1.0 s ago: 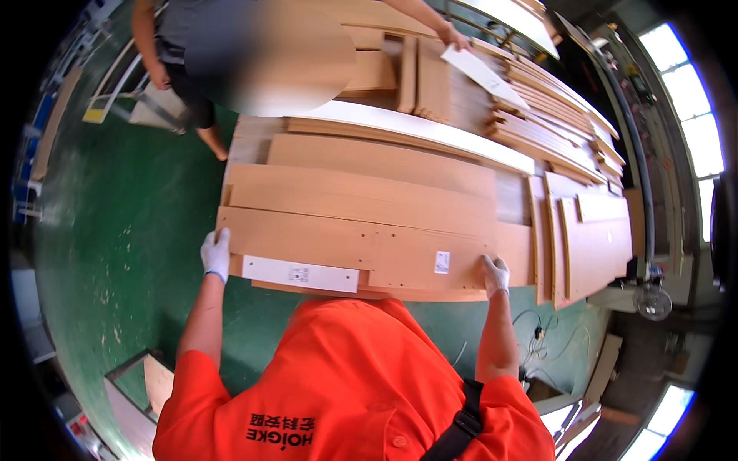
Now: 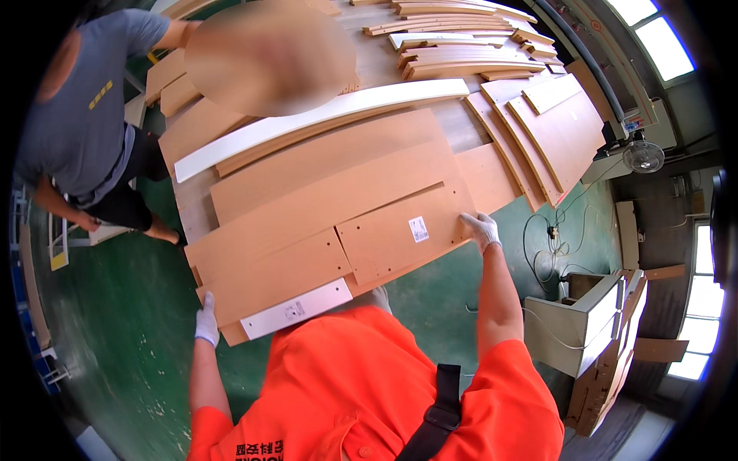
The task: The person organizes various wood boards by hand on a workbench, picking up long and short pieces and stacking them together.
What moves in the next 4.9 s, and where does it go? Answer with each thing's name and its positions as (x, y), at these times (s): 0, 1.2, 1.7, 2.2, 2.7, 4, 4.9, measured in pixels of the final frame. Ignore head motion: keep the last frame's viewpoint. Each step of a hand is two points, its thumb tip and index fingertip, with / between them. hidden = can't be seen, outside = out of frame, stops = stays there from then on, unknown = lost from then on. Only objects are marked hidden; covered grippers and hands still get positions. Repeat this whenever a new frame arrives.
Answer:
stack of wood boards: (337, 248) (336, 243) (326, 253) (338, 262) (336, 256) (336, 255) (363, 260)
left hand: (207, 293)/(214, 296) (187, 257)/(206, 260) (187, 233)/(203, 236) (198, 226)/(212, 231) (200, 219)/(212, 224) (202, 201)/(202, 207) (220, 192)/(232, 202)
right hand: (461, 213)/(463, 215) (458, 214)/(460, 222) (464, 225)/(457, 235) (476, 259)/(465, 264) (466, 262)/(464, 265) (460, 283)/(444, 272) (481, 305)/(470, 289)

